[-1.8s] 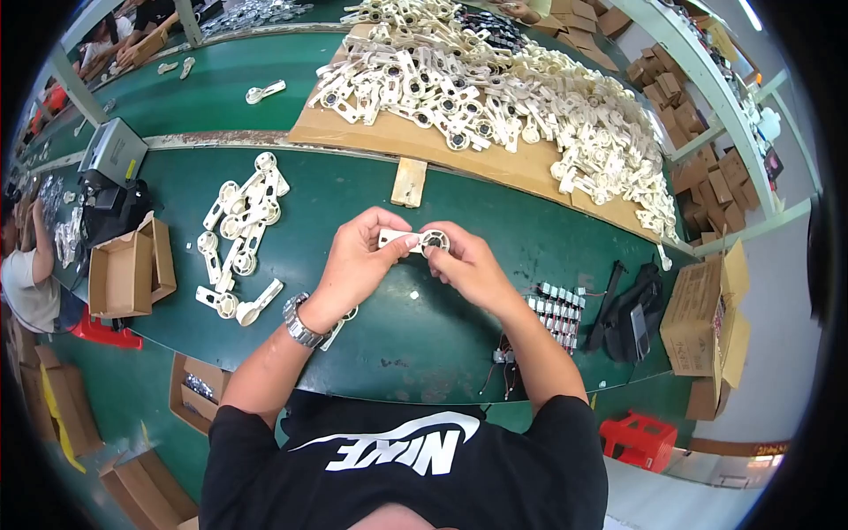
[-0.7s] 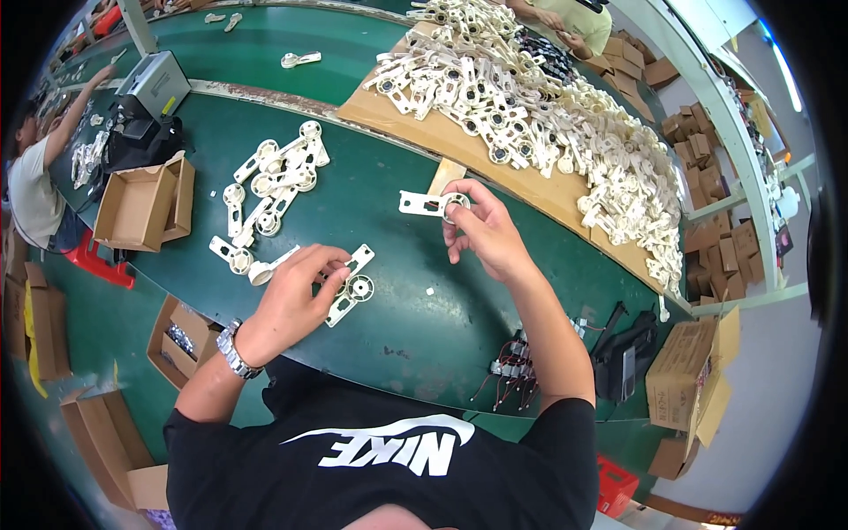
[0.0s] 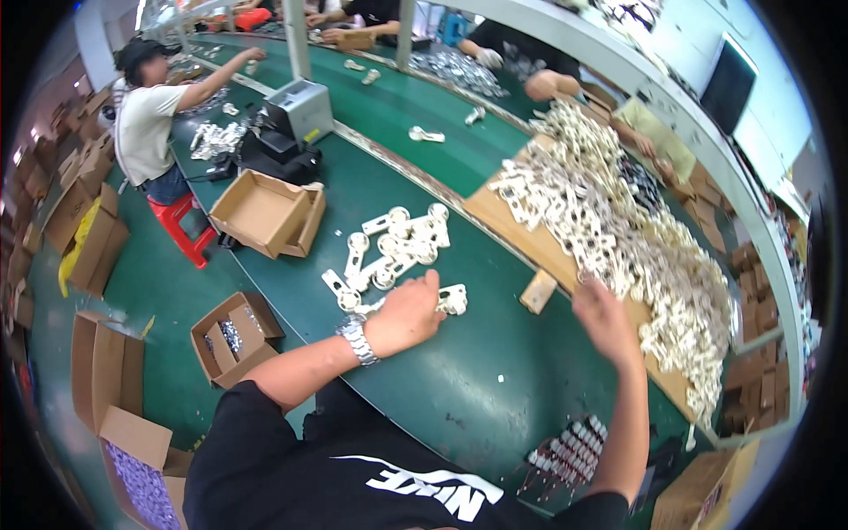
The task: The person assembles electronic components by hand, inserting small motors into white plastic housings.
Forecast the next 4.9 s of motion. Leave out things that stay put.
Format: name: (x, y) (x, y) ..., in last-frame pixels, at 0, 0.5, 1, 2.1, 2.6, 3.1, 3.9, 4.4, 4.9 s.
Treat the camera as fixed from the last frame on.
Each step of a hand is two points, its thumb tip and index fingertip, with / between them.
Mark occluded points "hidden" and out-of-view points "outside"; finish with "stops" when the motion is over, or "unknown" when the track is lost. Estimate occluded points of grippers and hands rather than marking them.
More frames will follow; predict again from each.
white plastic housing: (450, 298) (491, 251) (541, 310) (527, 307) (530, 314) (522, 304) (527, 328) (527, 335) (527, 338)
small wired motor: hidden hidden hidden (551, 345) (547, 356) (564, 353) (541, 352) stops
left hand: (440, 317)/(431, 291) (495, 264)/(480, 253) (543, 322)/(538, 317) (536, 316)/(538, 306) (535, 322)/(540, 316) (522, 294)/(534, 302) (530, 329)/(538, 312) (524, 349)/(531, 331) (525, 349)/(531, 329)
right hand: (577, 305)/(584, 279) (575, 433)/(579, 412) (557, 391)/(568, 374) (554, 344)/(554, 337) (539, 357)/(547, 350) (556, 356)/(569, 348) (532, 357)/(545, 346) stops

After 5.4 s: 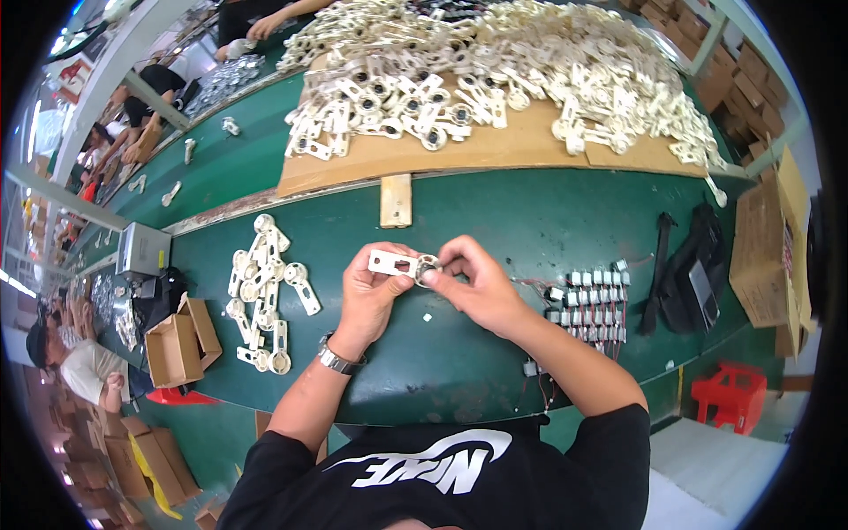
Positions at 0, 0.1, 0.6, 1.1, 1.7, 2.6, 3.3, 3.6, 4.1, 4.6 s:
white plastic housing: (404, 266) (409, 271) (438, 272) (436, 267) (437, 261) (398, 171) hidden hidden hidden hidden
white plastic housing: (302, 286) (302, 286) (302, 286) (302, 286) (302, 286) hidden (384, 233) (395, 244) stops
small wired motor: (429, 270) (434, 275) (455, 276) hidden hidden hidden hidden hidden hidden hidden
small wired motor: hidden hidden hidden hidden hidden hidden hidden (563, 286) (436, 237) (446, 229)
left hand: (413, 279)/(402, 254) (420, 284)/(411, 258) (444, 291)/(438, 264) (442, 283)/(438, 259) (439, 284)/(435, 254) (341, 272)/(303, 274) (391, 252)/(374, 248) (398, 258)/(385, 249) (391, 258)/(384, 243) (372, 248)/(384, 253)
right hand: (429, 280)/(434, 261) (434, 277)/(433, 255) (448, 285)/(438, 263) (452, 267)/(436, 251) (452, 263)/(437, 241) (418, 158)/(420, 166) (567, 305)/(574, 293) (564, 294)/(567, 279) (441, 245)/(429, 226) (450, 237)/(446, 221)

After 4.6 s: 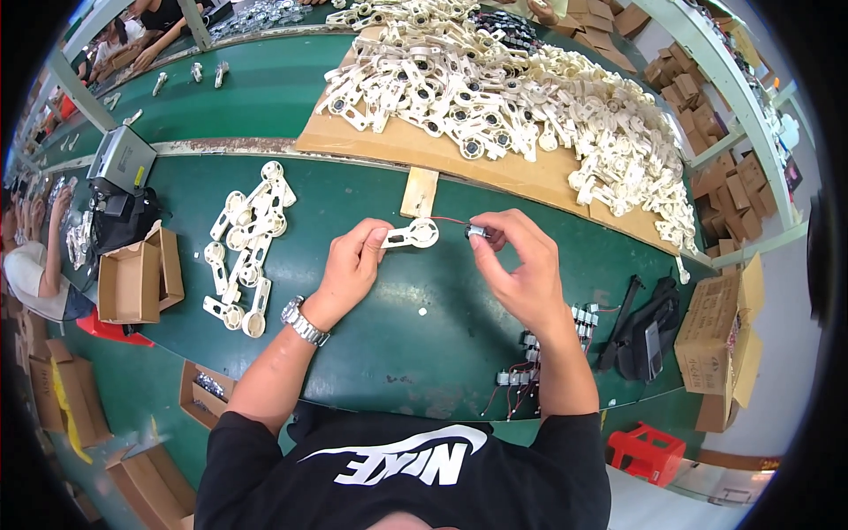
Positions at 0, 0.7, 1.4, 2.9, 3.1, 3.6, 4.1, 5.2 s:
white plastic housing: (409, 236) (411, 242) (414, 253) (423, 256) (422, 249) (421, 186) hidden hidden
small wired motor: (477, 232) (443, 245) (428, 255) (436, 254) (437, 247) (446, 182) hidden hidden
left hand: (383, 228)/(389, 236) (385, 231)/(384, 228) (400, 247)/(387, 212) (396, 243)/(395, 225) (396, 238)/(395, 218) (356, 209)/(341, 195) (236, 198)/(231, 194) (390, 233)/(396, 206)
right hand: (478, 240)/(479, 224) (445, 254)/(446, 240) (433, 266)/(432, 248) (429, 266)/(430, 247) (430, 258)/(429, 242) (437, 188)/(434, 186) (552, 270)/(545, 254) (550, 286)/(562, 273)

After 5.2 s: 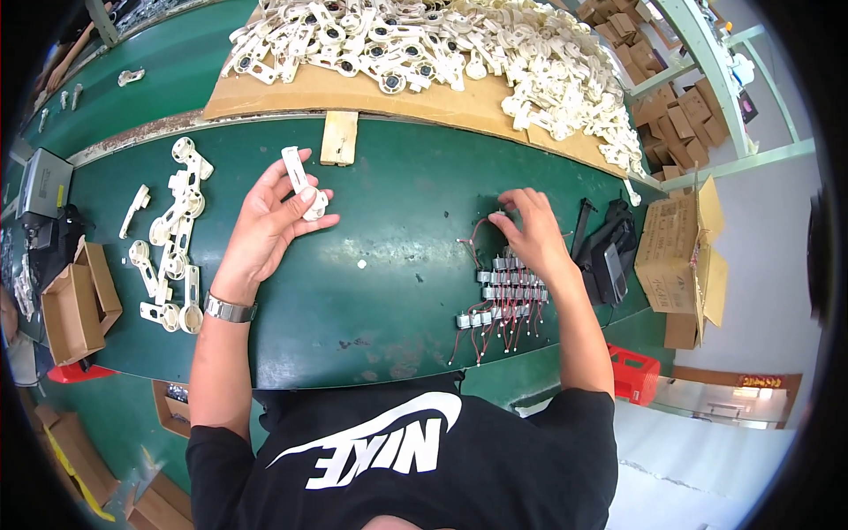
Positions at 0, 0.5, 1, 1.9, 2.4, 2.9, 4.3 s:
white plastic housing: (303, 184) (298, 187) (306, 190) (320, 198) (320, 207) (330, 205) (345, 216)
small wired motor: hidden hidden hidden (468, 208) (407, 220) (387, 236) (374, 225)
left hand: (310, 187)/(314, 157) (295, 177)/(313, 172) (303, 183)/(320, 175) (318, 200)/(329, 180) (314, 198)/(323, 194) (322, 194)/(332, 200) (348, 220)/(351, 217)
right hand: (495, 218)/(506, 203) (483, 263)/(487, 252) (482, 276)/(491, 257) (467, 191)/(456, 184) (398, 227)/(407, 212) (374, 244)/(384, 228) (374, 236)/(374, 213)

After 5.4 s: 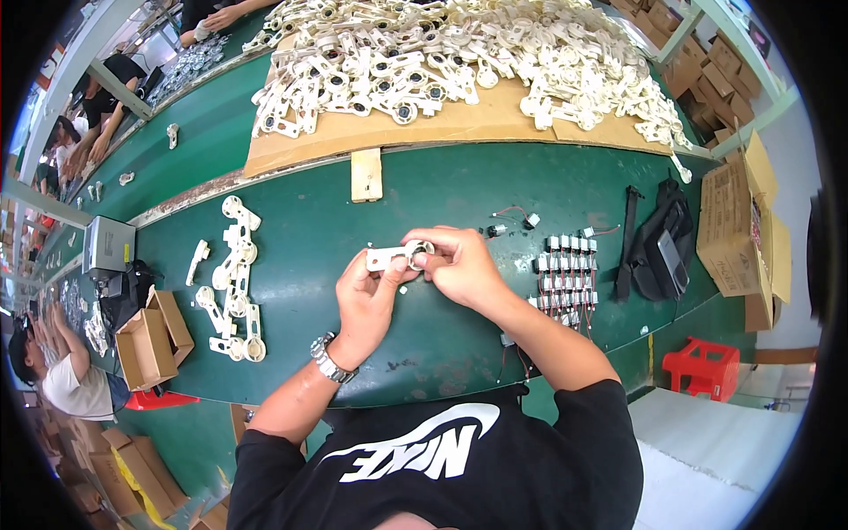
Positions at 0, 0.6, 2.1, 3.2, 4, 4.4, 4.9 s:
white plastic housing: (399, 257) (388, 239) hidden hidden hidden hidden hidden
white plastic housing: hidden hidden (230, 212) (377, 231) (388, 234) (388, 238) (374, 238)
small wired motor: (497, 231) (497, 231) (503, 218) (418, 243) (415, 244) (410, 245) (402, 238)
left hand: (398, 260)/(404, 253) (384, 245)/(394, 242) (218, 201)/(232, 202) (374, 222)/(375, 231) (388, 237)/(387, 239) (389, 239)/(391, 238) (361, 239)/(366, 233)
right hand: (414, 258)/(405, 242) (406, 238)/(400, 239) (500, 225)/(496, 209) (417, 251)/(418, 229) (418, 254)/(421, 233) (416, 255)/(417, 238) (399, 250)/(408, 224)

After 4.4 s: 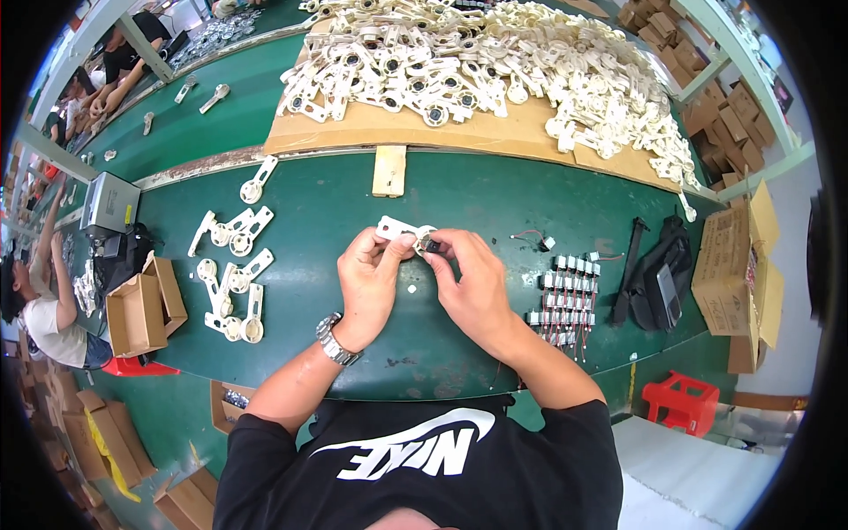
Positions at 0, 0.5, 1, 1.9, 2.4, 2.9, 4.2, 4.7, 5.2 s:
white plastic housing: (407, 235) (392, 233) (415, 240) (416, 243) (414, 200) hidden hidden hidden hidden
white plastic housing: (257, 180) (257, 180) (257, 180) (257, 180) (266, 167) (247, 165) (378, 224) (373, 220) (380, 224)
small wired motor: (546, 244) (546, 244) (546, 244) (546, 244) (546, 244) (546, 244) (410, 234) (398, 237) (405, 232)
left hand: (407, 235)/(408, 235) (379, 232)/(384, 227) (412, 238)/(414, 234) (409, 244)/(411, 236) (278, 174)/(257, 167) (251, 156)/(245, 156) (381, 225)/(387, 200) (384, 228)/(382, 201) (388, 233)/(386, 206)
right hand: (432, 255)/(436, 239) (415, 248)/(428, 224) (428, 245)/(418, 232) (432, 246)/(420, 234) (418, 199)/(430, 208) (526, 198)/(510, 180) (410, 253)/(409, 238) (402, 247)/(409, 227) (411, 243)/(414, 222)

